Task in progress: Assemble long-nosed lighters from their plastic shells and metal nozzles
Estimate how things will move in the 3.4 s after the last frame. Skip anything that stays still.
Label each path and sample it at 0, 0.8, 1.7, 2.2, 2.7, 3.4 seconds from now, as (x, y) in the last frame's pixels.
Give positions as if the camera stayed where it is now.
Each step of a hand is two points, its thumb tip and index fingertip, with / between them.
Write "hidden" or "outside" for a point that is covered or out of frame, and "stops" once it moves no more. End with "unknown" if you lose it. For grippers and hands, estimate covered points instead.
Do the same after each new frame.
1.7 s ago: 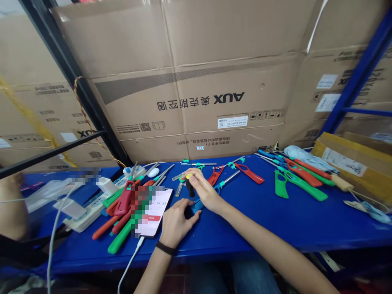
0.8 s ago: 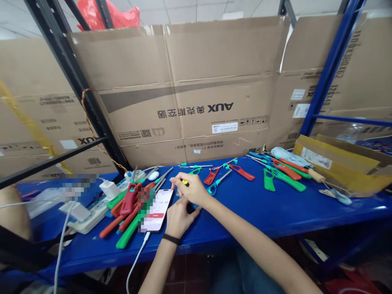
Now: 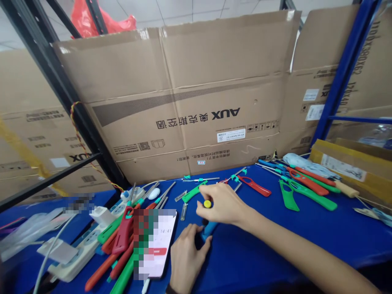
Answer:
black and yellow screwdriver: (206, 212) (188, 184) (252, 169) (257, 172) (255, 187) (257, 188)
blue long-nosed lighter: (214, 222) (213, 219) (221, 220) (200, 212) (119, 223) (128, 242)
left hand: (205, 235)/(202, 233) (204, 237)/(199, 230) (214, 241)/(210, 227) (196, 225)/(191, 222) (123, 225)/(111, 222) (194, 190)/(191, 185)
right hand: (198, 207)/(204, 209) (187, 204)/(175, 211) (257, 161)/(258, 166) (243, 188)/(249, 195) (248, 204)/(242, 192) (252, 187)/(252, 186)

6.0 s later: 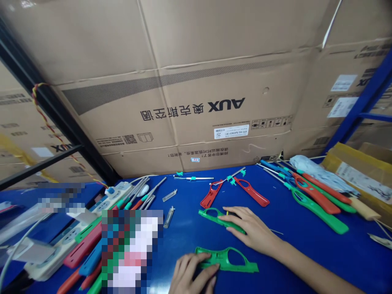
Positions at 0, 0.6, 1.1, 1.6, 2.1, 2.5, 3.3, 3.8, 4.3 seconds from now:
green lighter shell half: hidden (230, 250) (230, 250) (230, 250) (230, 250) (230, 250) (218, 237) stops
green lighter shell half: (223, 220) (230, 215) (227, 215) stops
metal nozzle with teal collar: (194, 178) (195, 178) (207, 169) (233, 205) (237, 210) (238, 219) (248, 227) (247, 225) (248, 223)
right hand: (229, 230)/(219, 220) (231, 209)/(234, 213) (240, 202)/(233, 198) (232, 211)/(226, 203) (231, 213)/(231, 210) (232, 221)/(228, 218) (235, 229)/(236, 230) stops

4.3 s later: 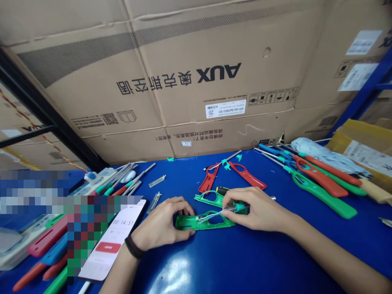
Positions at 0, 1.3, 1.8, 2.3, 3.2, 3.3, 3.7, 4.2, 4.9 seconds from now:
green lighter shell half: (205, 221) (209, 219) (207, 219) (207, 218) (206, 219) (205, 220) (206, 222) (196, 223) (195, 223)
metal nozzle with teal collar: (239, 207) (238, 210) (237, 208) (237, 210) (237, 213) (235, 214) (233, 215) (229, 218) (227, 219)
left hand: (192, 231)/(193, 220) (198, 232)/(206, 216) (198, 231)/(204, 213) (198, 231)/(207, 216) (197, 230)/(206, 218) (197, 231)/(206, 218) (197, 232)/(206, 218) (183, 233)/(191, 220) (182, 232)/(190, 222)
right hand: (224, 213)/(226, 212) (222, 214)/(221, 216) (222, 210)/(221, 212) (221, 213)/(222, 216) (221, 218)/(220, 218) (220, 221)/(220, 218) (221, 222)/(219, 222) (227, 223)/(222, 218) (225, 223)/(220, 224)

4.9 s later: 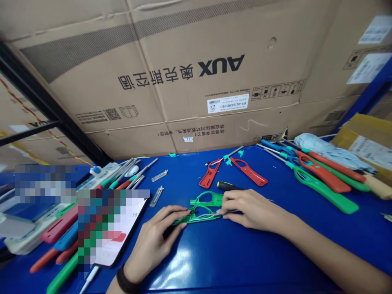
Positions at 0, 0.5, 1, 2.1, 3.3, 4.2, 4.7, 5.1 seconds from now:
green lighter shell half: (196, 216) (197, 216) (197, 216) (206, 222) stops
metal nozzle with teal collar: (228, 212) (227, 213) (227, 214) (234, 214) stops
small clear gas tank: (157, 196) (157, 196) (157, 196) (157, 196) (193, 220) (194, 220) stops
left hand: (184, 224)/(192, 215) (184, 224)/(192, 215) (185, 224)/(192, 215) (193, 229)/(201, 221) (190, 223)/(196, 217) (193, 223)/(197, 217) (194, 226)/(199, 219) (194, 227)/(200, 222)
right hand: (226, 216)/(221, 217) (224, 216)/(219, 214) (224, 215)/(220, 218) (219, 218)/(213, 213) (208, 217)/(211, 218) (208, 220)/(211, 221) stops

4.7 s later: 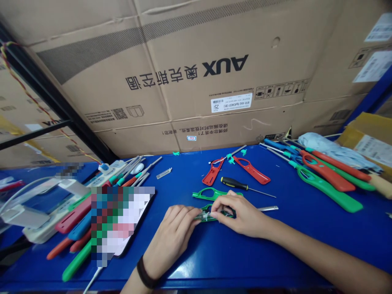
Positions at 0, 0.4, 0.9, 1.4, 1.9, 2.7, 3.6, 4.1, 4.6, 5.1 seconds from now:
small teal plastic trigger: (176, 153) (176, 153) (176, 153) (176, 153) (176, 153) (176, 153) (176, 153) (185, 157) (194, 162) (204, 166)
left hand: (198, 221)/(203, 214) (198, 221)/(204, 217) (196, 220)/(202, 216) (191, 220)/(196, 214) (197, 243)/(203, 214) (198, 256)/(200, 217) (210, 189)/(214, 182) (185, 158)/(182, 152) unknown
right hand: (212, 215)/(214, 217) (211, 216)/(214, 218) (211, 217)/(212, 217) (214, 220)/(215, 217) (215, 218)/(215, 218) (218, 205)/(219, 206) (239, 168)/(237, 168) (238, 169)/(235, 171) (235, 174)/(232, 176) (231, 177)/(229, 179)

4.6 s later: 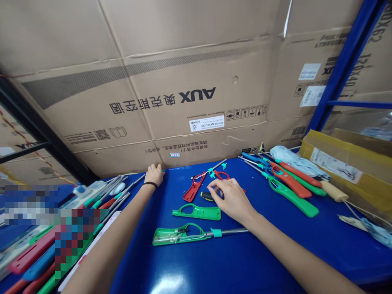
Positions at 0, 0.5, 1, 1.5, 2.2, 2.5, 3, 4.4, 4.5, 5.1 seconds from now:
small teal plastic trigger: (173, 179) (182, 183) (192, 216) (190, 219) (186, 228) (184, 232) (185, 229) (180, 230) stops
right hand: (212, 189)/(210, 192) (208, 193)/(206, 194) (195, 220)/(190, 209) (196, 215)/(189, 216) (194, 231)/(191, 227) (195, 233)/(192, 235) (198, 233)/(198, 236) (197, 240)/(200, 244) stops

